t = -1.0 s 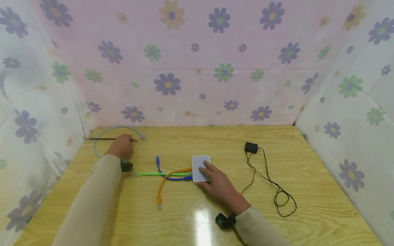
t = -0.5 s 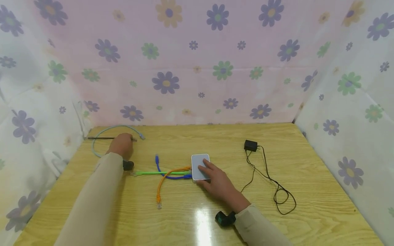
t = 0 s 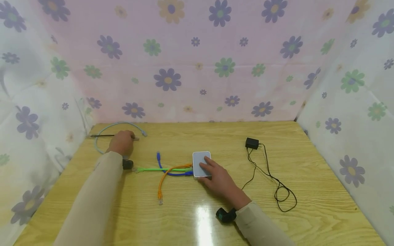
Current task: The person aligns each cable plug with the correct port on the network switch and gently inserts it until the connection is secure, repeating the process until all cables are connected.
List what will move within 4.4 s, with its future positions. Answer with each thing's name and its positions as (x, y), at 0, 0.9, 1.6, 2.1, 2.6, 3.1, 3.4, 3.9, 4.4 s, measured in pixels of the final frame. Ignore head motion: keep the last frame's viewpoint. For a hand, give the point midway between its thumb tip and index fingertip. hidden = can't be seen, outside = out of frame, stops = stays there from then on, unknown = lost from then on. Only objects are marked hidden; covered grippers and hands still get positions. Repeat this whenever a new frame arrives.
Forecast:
black ethernet cable: (112, 135) (114, 137) (119, 137) (122, 141) (129, 144) (138, 147) (144, 146) (150, 151) (155, 153)
left hand: (128, 140) (134, 141) (140, 140) (145, 143) (153, 147) (161, 149) (167, 151) (173, 155) (178, 156)

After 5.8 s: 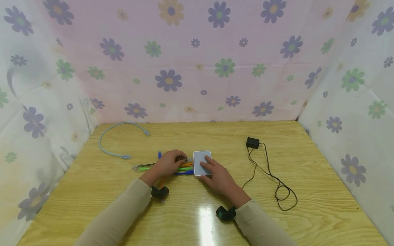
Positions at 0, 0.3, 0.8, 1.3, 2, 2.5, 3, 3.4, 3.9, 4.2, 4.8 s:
black ethernet cable: (155, 163) (155, 163) (154, 163) (154, 163) (155, 163) (155, 163) (156, 162) (155, 163) (153, 165) (148, 168) (164, 165)
left hand: (183, 160) (183, 160) (183, 161) (183, 161) (184, 161) (184, 160) (185, 160) (184, 160) (183, 161) (180, 162) (169, 161)

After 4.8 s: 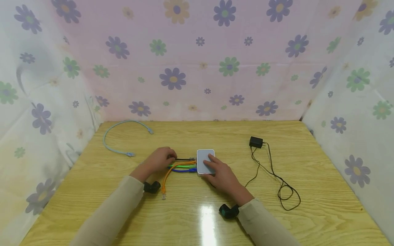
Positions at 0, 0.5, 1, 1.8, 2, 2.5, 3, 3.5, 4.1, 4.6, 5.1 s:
light blue ethernet cable: (113, 126) (113, 126) (113, 126) (113, 126) (113, 126) (113, 127) (113, 126) (119, 126) (126, 130) (130, 133) (134, 133)
left hand: (172, 159) (161, 156) (153, 154) (140, 151) (136, 151) (127, 154) (130, 153) (140, 151) (152, 151) (159, 152) (164, 155)

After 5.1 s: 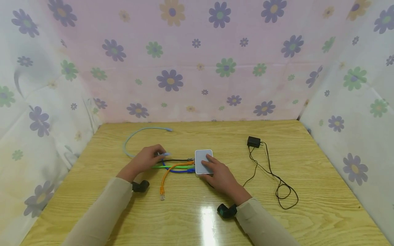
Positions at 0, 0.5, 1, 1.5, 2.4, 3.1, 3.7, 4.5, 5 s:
light blue ethernet cable: (132, 135) (136, 135) (141, 135) (145, 133) (149, 131) stops
left hand: (162, 156) (168, 156) (173, 156) (177, 155) (183, 155) stops

